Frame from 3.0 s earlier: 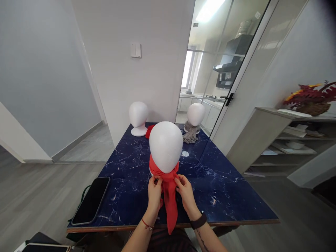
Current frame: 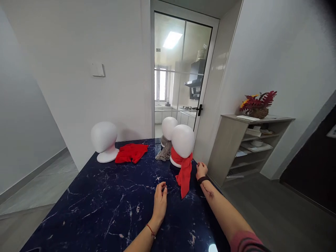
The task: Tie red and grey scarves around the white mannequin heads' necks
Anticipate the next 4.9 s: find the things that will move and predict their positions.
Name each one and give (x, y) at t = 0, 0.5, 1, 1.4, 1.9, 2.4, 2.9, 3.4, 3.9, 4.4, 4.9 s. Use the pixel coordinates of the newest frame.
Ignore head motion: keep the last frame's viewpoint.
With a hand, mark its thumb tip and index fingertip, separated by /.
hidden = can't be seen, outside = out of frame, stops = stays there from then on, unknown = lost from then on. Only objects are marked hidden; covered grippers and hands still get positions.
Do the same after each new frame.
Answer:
white mannequin head: (104, 140) (104, 140) (104, 140) (104, 140) (104, 140) (104, 140) (104, 140) (103, 146) (101, 155) (105, 171) (112, 171)
bright red scarf: (131, 153) (131, 153) (131, 153) (131, 153) (131, 153) (131, 153) (131, 153) (131, 153) (134, 155) (156, 180) (155, 180)
left hand: (166, 187)/(167, 184) (140, 192)/(142, 190) (143, 195)/(146, 194) (148, 195)/(150, 194) (149, 195)/(153, 196) (138, 186)/(139, 184) (110, 159)/(106, 157) unknown
right hand: (199, 160)/(196, 161) (142, 192)/(141, 197) (140, 200)/(136, 194) (142, 201)/(139, 193) (143, 200)/(139, 196) (142, 198)/(141, 205) (136, 166)/(138, 162) (123, 162)/(125, 158) (130, 163)/(132, 161) (154, 190)/(157, 188) (155, 188)/(157, 189)

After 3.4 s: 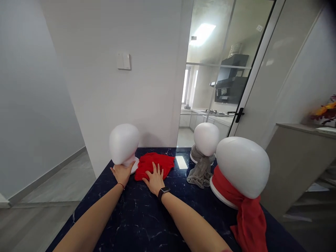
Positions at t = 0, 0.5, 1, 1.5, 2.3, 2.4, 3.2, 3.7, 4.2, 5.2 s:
white mannequin head: (121, 157) (118, 173) (122, 216) (134, 215) (146, 223) (145, 223) (144, 219) (145, 220) (145, 217) (144, 217)
bright red scarf: (155, 165) (160, 171) (200, 226) (200, 228) (202, 233) (201, 232) (203, 233) (202, 234) (203, 234) outside
right hand: (144, 178)/(146, 172) (153, 183)/(156, 178) outside/(203, 247) outside/(203, 251) outside outside outside outside outside outside

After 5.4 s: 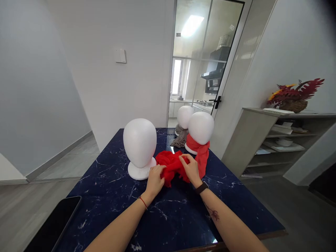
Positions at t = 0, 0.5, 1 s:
right hand: (179, 157)/(179, 158) (169, 172)/(171, 173) (187, 161)/(183, 158)

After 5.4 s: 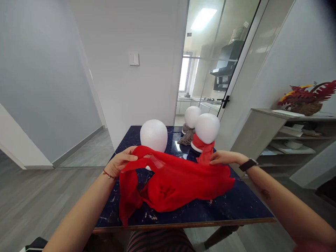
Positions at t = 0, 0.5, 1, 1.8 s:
bright red scarf: (173, 179) (168, 185) (170, 183) (170, 186)
left hand: (137, 159)/(142, 154) (137, 170)/(150, 157) (120, 151)/(124, 153) (136, 153)/(137, 147)

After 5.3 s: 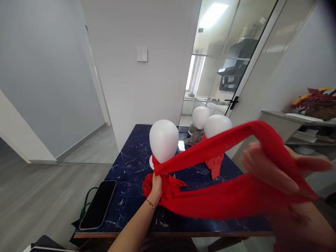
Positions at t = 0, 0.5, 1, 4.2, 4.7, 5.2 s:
bright red scarf: (202, 189) (162, 166) (173, 175) (182, 158) (151, 159) (163, 168)

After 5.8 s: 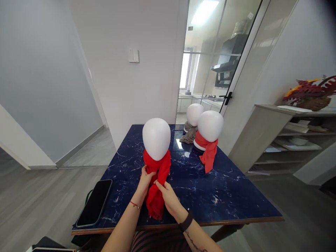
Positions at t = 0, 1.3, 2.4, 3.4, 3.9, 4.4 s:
bright red scarf: (158, 177) (159, 172) (160, 171) (159, 169) stops
left hand: (156, 171)/(150, 163) (160, 186)/(164, 187) (156, 178)/(157, 160) (155, 170)/(149, 160) (156, 170)/(154, 171) (156, 171)/(152, 175)
right hand: (156, 181)/(154, 181) (161, 177)/(158, 179) (162, 182)/(163, 169) (164, 169)/(165, 162) (165, 169)/(165, 162) (166, 167)/(163, 167)

